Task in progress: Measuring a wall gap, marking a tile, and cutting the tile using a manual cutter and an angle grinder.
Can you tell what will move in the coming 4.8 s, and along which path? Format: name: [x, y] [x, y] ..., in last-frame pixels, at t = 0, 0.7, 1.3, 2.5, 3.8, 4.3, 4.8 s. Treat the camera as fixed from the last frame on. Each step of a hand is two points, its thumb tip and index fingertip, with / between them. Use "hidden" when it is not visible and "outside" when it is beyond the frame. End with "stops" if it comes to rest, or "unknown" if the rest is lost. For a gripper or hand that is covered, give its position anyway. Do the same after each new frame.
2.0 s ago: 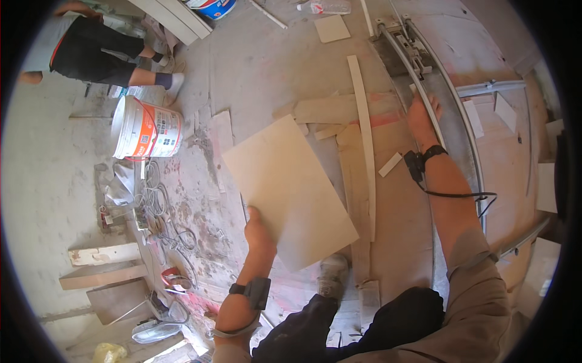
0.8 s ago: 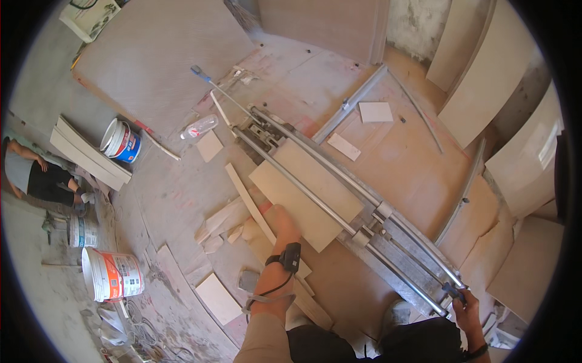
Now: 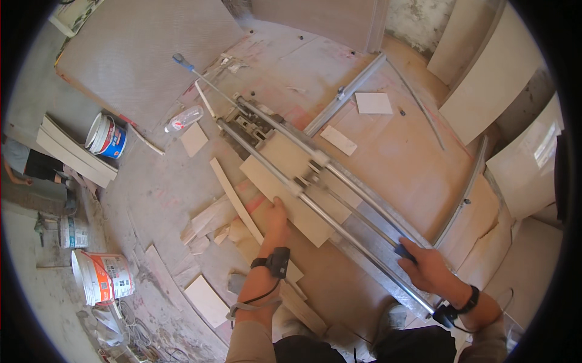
tile cutter scoring carriage with blue-grip handle: [358, 214] [281, 154] [282, 154] [328, 191] [286, 155] [291, 155] [356, 215]
right hand: [401, 262]/[401, 241] [318, 182]/[314, 166] [317, 182]/[314, 166] [371, 232]/[366, 211] [316, 183]/[312, 167] [323, 185]/[318, 169] [400, 260]/[395, 238]

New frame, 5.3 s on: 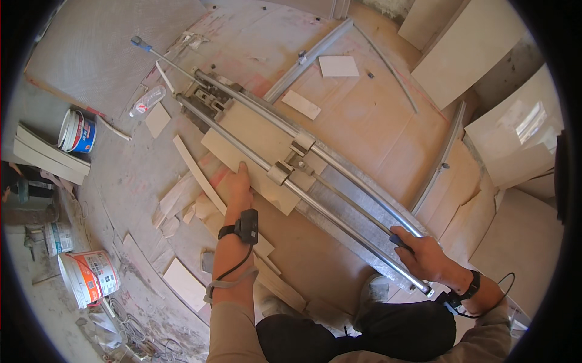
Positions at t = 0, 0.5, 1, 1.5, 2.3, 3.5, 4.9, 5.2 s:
beige ceramic tile workpiece: [262, 157] [262, 157] [260, 162] [270, 155] [259, 149] [279, 161] [302, 145] [263, 147]
tile cutter scoring carriage with blue-grip handle: [347, 200] [354, 207] [254, 129] [343, 181] [407, 252] [407, 252] [407, 252] [420, 258]
tile cutter breaker lever with blue grip: [164, 59] [164, 59] [164, 59] [164, 59] [164, 59] [166, 46] [162, 58] [162, 58]
left hand: [243, 161]/[243, 164] [243, 162]/[246, 167] [247, 167]/[246, 170] [251, 162]/[253, 168] [215, 159]/[222, 165] [262, 174]/[266, 177] [268, 188]/[265, 157] [232, 188]/[229, 162]
right hand: [399, 253]/[394, 229] [400, 252]/[396, 233] [291, 158]/[285, 145] [391, 235]/[394, 221] [271, 111]/[276, 108] [186, 64]/[192, 59] [346, 135]/[347, 108] [437, 250]/[445, 238]

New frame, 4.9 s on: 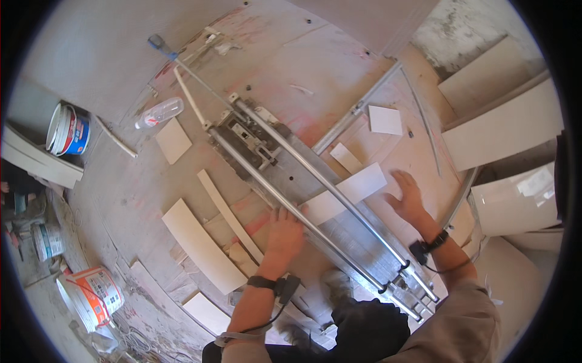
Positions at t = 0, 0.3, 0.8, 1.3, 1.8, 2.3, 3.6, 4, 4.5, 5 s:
beige ceramic tile workpiece: [340, 196] [303, 195] [283, 170] [272, 173] [270, 172] [274, 172] [269, 171] [270, 171] [268, 173] [265, 178]
tile cutter scoring carriage with blue-grip handle: [414, 294] [418, 298] [415, 296] [409, 285] [309, 197] [304, 194] [305, 192] [320, 205] [315, 202] [327, 210]
left hand: [304, 235]/[304, 206] [267, 232]/[266, 207] [264, 213]/[256, 191] [253, 218]/[247, 194] [247, 219]/[242, 193] [254, 212]/[245, 186] [258, 205]/[247, 178] stops
right hand: [384, 198]/[392, 174] [430, 291]/[438, 281] [428, 310]/[432, 314] [425, 310]/[432, 313] [347, 239]/[345, 218] [344, 230]/[340, 209] [347, 236]/[343, 215] [363, 253]/[358, 233] [356, 247]/[353, 226] [373, 261]/[377, 239]

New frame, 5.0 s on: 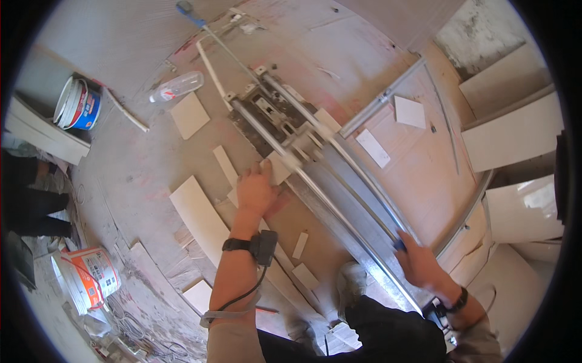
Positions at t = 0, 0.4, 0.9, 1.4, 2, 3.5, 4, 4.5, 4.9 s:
beige ceramic tile workpiece: [286, 160] [287, 161] [281, 168] [271, 183] [203, 283] outside outside outside outside
tile cutter scoring carriage with blue-grip handle: [355, 195] [405, 273] [405, 273] [405, 273] hidden hidden hidden hidden hidden
tile cutter breaker lever with blue grip: [217, 41] [217, 41] [215, 31] [208, 31] [182, 52] hidden hidden hidden hidden
left hand: [276, 190]/[267, 162] [282, 191]/[268, 165] [285, 195]/[261, 175] [286, 198]/[266, 175] [201, 312]/[180, 291] outside outside outside outside
right hand: [397, 255]/[400, 231] [366, 163]/[363, 150] [228, 58]/[239, 54] [254, 55]/[258, 47] [238, 257]/[244, 259] [266, 357]/[269, 354] outside outside outside

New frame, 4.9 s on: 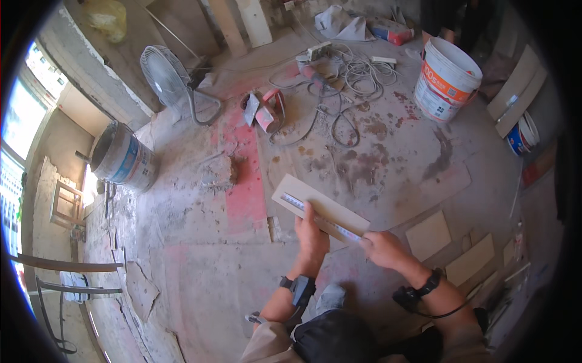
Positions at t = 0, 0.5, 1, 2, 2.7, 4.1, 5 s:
beige ceramic tile workpiece: [320, 210] [325, 212] [322, 213] [324, 214] [264, 221] [224, 177] [228, 170]
long steel ruler: [368, 242] [375, 244] [373, 246] [372, 246] [469, 249] hidden hidden
red and gray handheld power cutter: [265, 110] [265, 110] [265, 110] [265, 110] [265, 110] [260, 108] [238, 117]
left hand: [307, 203]/[310, 199] [303, 201]/[314, 197] [300, 202]/[313, 198] [299, 205]/[312, 200] [245, 216]/[260, 210] [225, 182]/[207, 185] [241, 185]/[218, 172]
right hand: [359, 241]/[365, 245] [369, 245]/[365, 242] [366, 244]/[362, 242] [366, 246]/[363, 246] [471, 261]/[473, 262] [289, 98]/[289, 103] [258, 117]/[256, 128]

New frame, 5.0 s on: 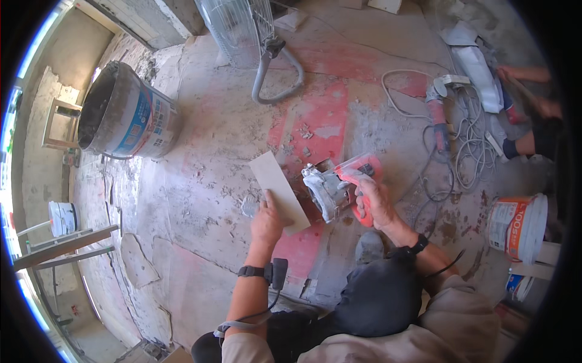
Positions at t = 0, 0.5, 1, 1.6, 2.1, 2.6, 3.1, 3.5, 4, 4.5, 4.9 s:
red and gray handheld power cutter: [341, 186] [319, 191] [303, 192] [306, 204] [314, 210] [308, 208] [308, 209] [302, 182] [273, 159] [263, 160] [259, 157]
right hand: [363, 181]/[348, 179] [349, 183]/[333, 180] [348, 179]/[333, 178] [353, 191]/[339, 195] [354, 201]/[341, 200] [352, 198]/[343, 207] [354, 198]/[339, 203] [339, 175]/[326, 177] [317, 144]/[308, 144] [316, 141]/[308, 144] [310, 137]/[303, 139]

